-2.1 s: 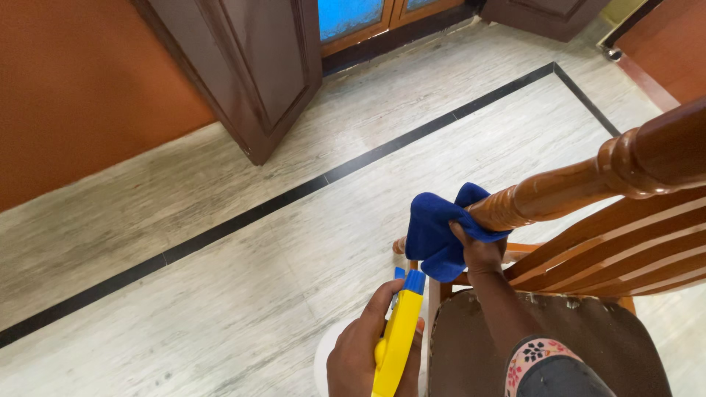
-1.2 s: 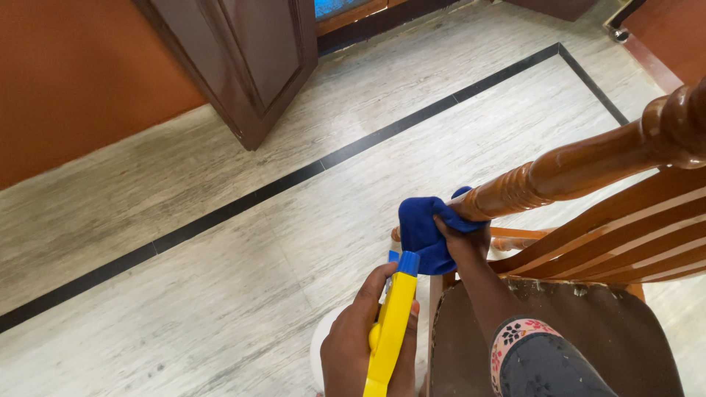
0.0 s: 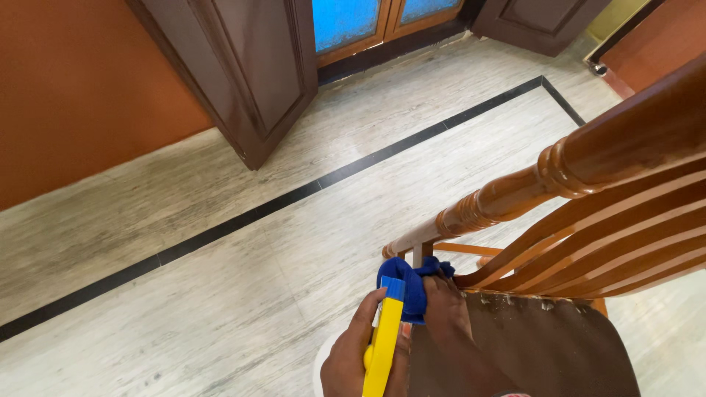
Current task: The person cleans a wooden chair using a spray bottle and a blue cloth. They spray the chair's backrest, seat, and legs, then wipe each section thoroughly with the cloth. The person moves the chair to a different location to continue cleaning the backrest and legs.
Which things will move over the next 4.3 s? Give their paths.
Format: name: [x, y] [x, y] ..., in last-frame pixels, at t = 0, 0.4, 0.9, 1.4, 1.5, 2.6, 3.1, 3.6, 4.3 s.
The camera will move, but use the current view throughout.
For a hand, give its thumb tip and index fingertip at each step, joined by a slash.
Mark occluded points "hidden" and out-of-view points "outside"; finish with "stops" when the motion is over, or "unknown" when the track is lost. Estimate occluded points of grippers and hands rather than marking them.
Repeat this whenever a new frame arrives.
white spray bottle with yellow head: [381, 348] [391, 353] [408, 365] [451, 395] [464, 388] [570, 348] [641, 365] [684, 340] outside
blue cloth: [410, 287] [414, 301] [425, 313] [461, 318] [474, 312] [611, 301] [617, 310] [664, 316] outside
left hand: [407, 328]/[379, 282] [418, 332]/[390, 281] [441, 352]/[402, 292] [497, 387]/[455, 308] [503, 388]/[465, 306] [691, 391]/[564, 290] outside/[637, 295] outside/[658, 288] outside
right hand: [429, 291]/[424, 277] [425, 314]/[425, 295] [420, 321]/[429, 299] [461, 316]/[482, 297] [483, 307]/[504, 294] [696, 292]/[690, 283] [689, 300]/[678, 291] outside outside

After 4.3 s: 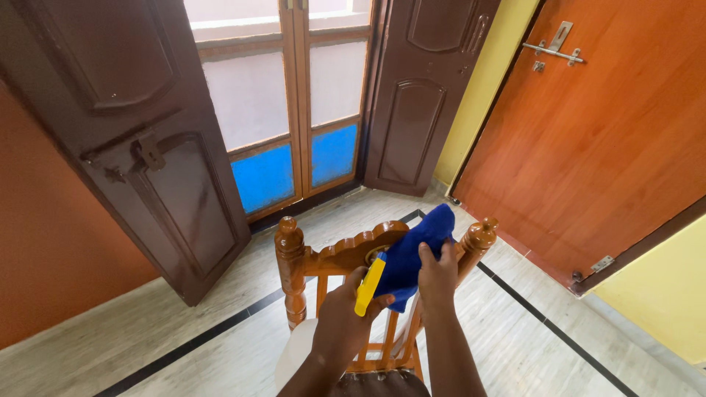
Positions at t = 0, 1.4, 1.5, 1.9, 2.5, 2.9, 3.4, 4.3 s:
white spray bottle with yellow head: [366, 292] [333, 280] [332, 280] [328, 279] [314, 284] [309, 283] [307, 285] [302, 286]
blue cloth: [413, 254] [404, 247] [406, 248] [405, 249] [399, 240] [395, 245] [397, 250] [390, 265]
left hand: [394, 296]/[368, 268] [363, 286]/[338, 258] [363, 283]/[338, 257] [356, 285]/[333, 254] [347, 287]/[323, 255] [342, 285]/[321, 256] [340, 285]/[320, 257] [336, 282]/[307, 257]
right hand: [422, 244]/[430, 232] [378, 258]/[377, 227] [376, 255]/[379, 228] [369, 262]/[381, 233] [345, 265]/[367, 240] [332, 265]/[357, 248] [344, 274]/[353, 256] [353, 280]/[349, 275]

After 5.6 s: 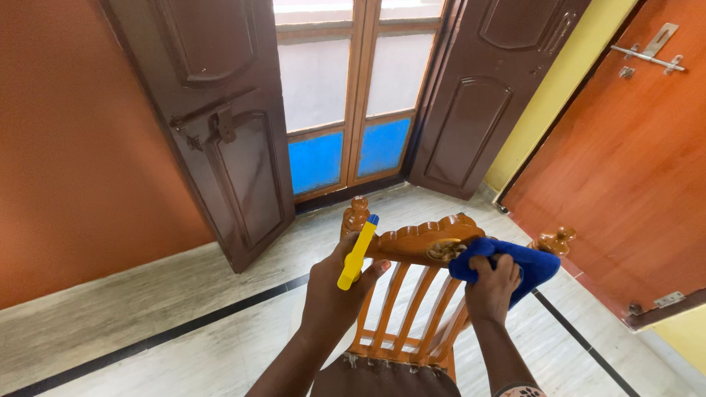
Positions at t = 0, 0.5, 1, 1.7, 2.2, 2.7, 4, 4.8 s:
white spray bottle with yellow head: [353, 262] [354, 264] [353, 268] [356, 266] [352, 267] [349, 271] [342, 276] [341, 277]
blue cloth: [505, 265] [487, 251] [460, 239] [472, 253] [483, 261] [485, 266] [410, 269] [402, 267]
right hand: [474, 273]/[471, 263] [449, 251]/[466, 241] [435, 245]/[457, 220] [453, 260]/[485, 227] [472, 265]/[506, 247] [475, 266]/[512, 257] [391, 278]/[424, 259] [394, 285]/[410, 256]

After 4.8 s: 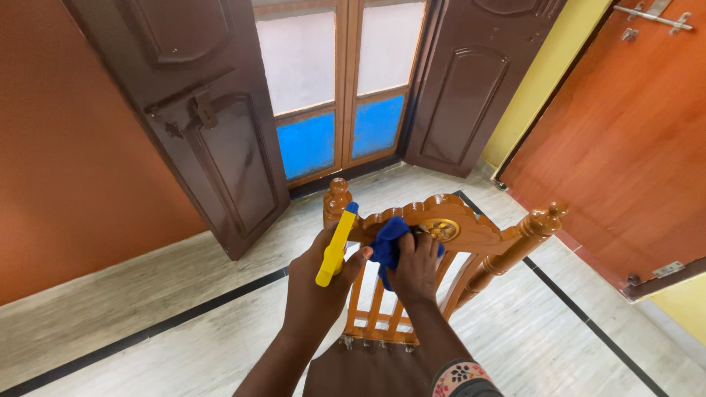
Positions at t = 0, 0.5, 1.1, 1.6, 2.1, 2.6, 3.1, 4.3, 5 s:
white spray bottle with yellow head: [332, 257] [335, 256] [336, 260] [344, 276] [361, 304] [406, 308] [460, 282] [455, 265] [436, 266]
blue cloth: [395, 247] [435, 250] [469, 264] [480, 276] [512, 295] [525, 294] [536, 281] [497, 223] [481, 216]
left hand: [371, 253]/[349, 221] [370, 254]/[352, 221] [372, 258]/[352, 224] [383, 278]/[364, 241] [400, 305]/[383, 267] [448, 311]/[429, 272] [497, 290]/[477, 252] [491, 274]/[458, 246] [470, 273]/[437, 239]
right hand: [388, 265]/[403, 236] [438, 256]/[453, 242] [474, 262]/[507, 252] [484, 272]/[513, 259] [523, 302]/[541, 285] [545, 301]/[566, 288] [556, 285]/[572, 270] [505, 212]/[524, 202] [487, 192]/[499, 181]

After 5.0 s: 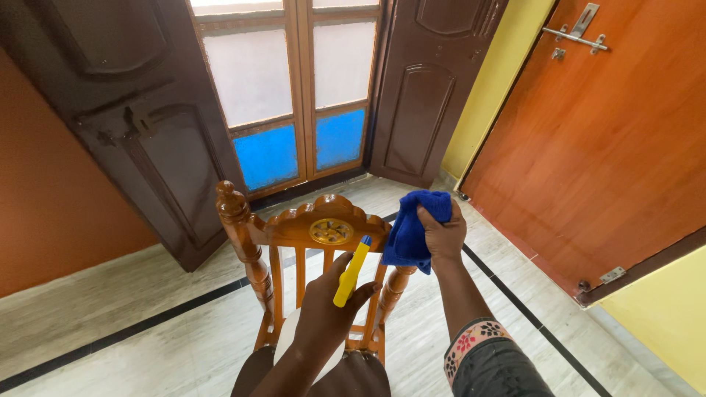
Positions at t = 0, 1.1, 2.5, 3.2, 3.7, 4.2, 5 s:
white spray bottle with yellow head: [347, 280] [338, 279] [336, 288] [344, 292] [362, 299] [373, 333] [374, 333]
blue cloth: [414, 229] [425, 237] [413, 242] [417, 255] [415, 255] [437, 263] [441, 266]
left hand: [379, 287]/[353, 252] [371, 284]/[350, 252] [369, 288]/[347, 258] [376, 294]/[355, 261] [396, 301]/[375, 270] [410, 333]/[388, 299] [408, 328]/[384, 290]
right hand: [418, 206]/[431, 195] [418, 234]/[430, 207] [407, 239]/[419, 216] [408, 255]/[420, 228] [405, 255]/[411, 227] [431, 261]/[431, 234] [431, 260]/[441, 237]

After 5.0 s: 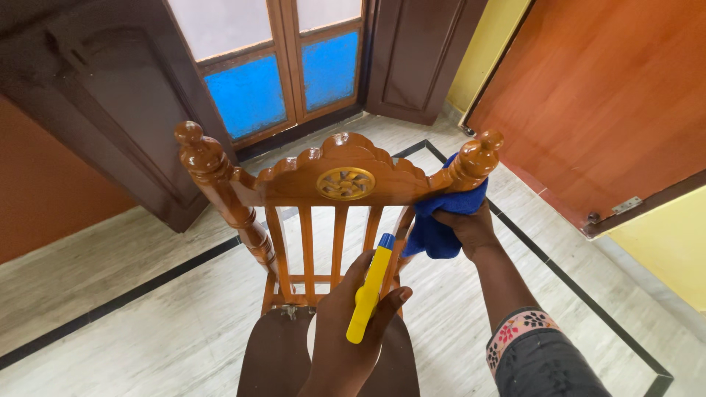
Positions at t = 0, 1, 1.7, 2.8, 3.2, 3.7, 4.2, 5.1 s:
white spray bottle with yellow head: [366, 300] [354, 308] [374, 296] [374, 295] [380, 298] [371, 266] [366, 246] [352, 253]
blue cloth: [442, 217] [461, 217] [476, 225] [480, 243] [475, 242] [469, 242] [474, 238] [476, 245]
left hand: [406, 295]/[379, 249] [400, 296]/[369, 255] [413, 288]/[390, 254] [409, 287]/[395, 258] [412, 291]/[392, 256] [406, 262]/[401, 244] [400, 245]/[399, 228] [383, 246]/[382, 228]
right hand: [431, 211]/[444, 184] [453, 210]/[460, 189] [456, 212]/[499, 192] [465, 238]/[475, 223] [452, 231]/[473, 220] [451, 246]/[469, 214] [454, 227]/[478, 212] [444, 246]/[482, 224]

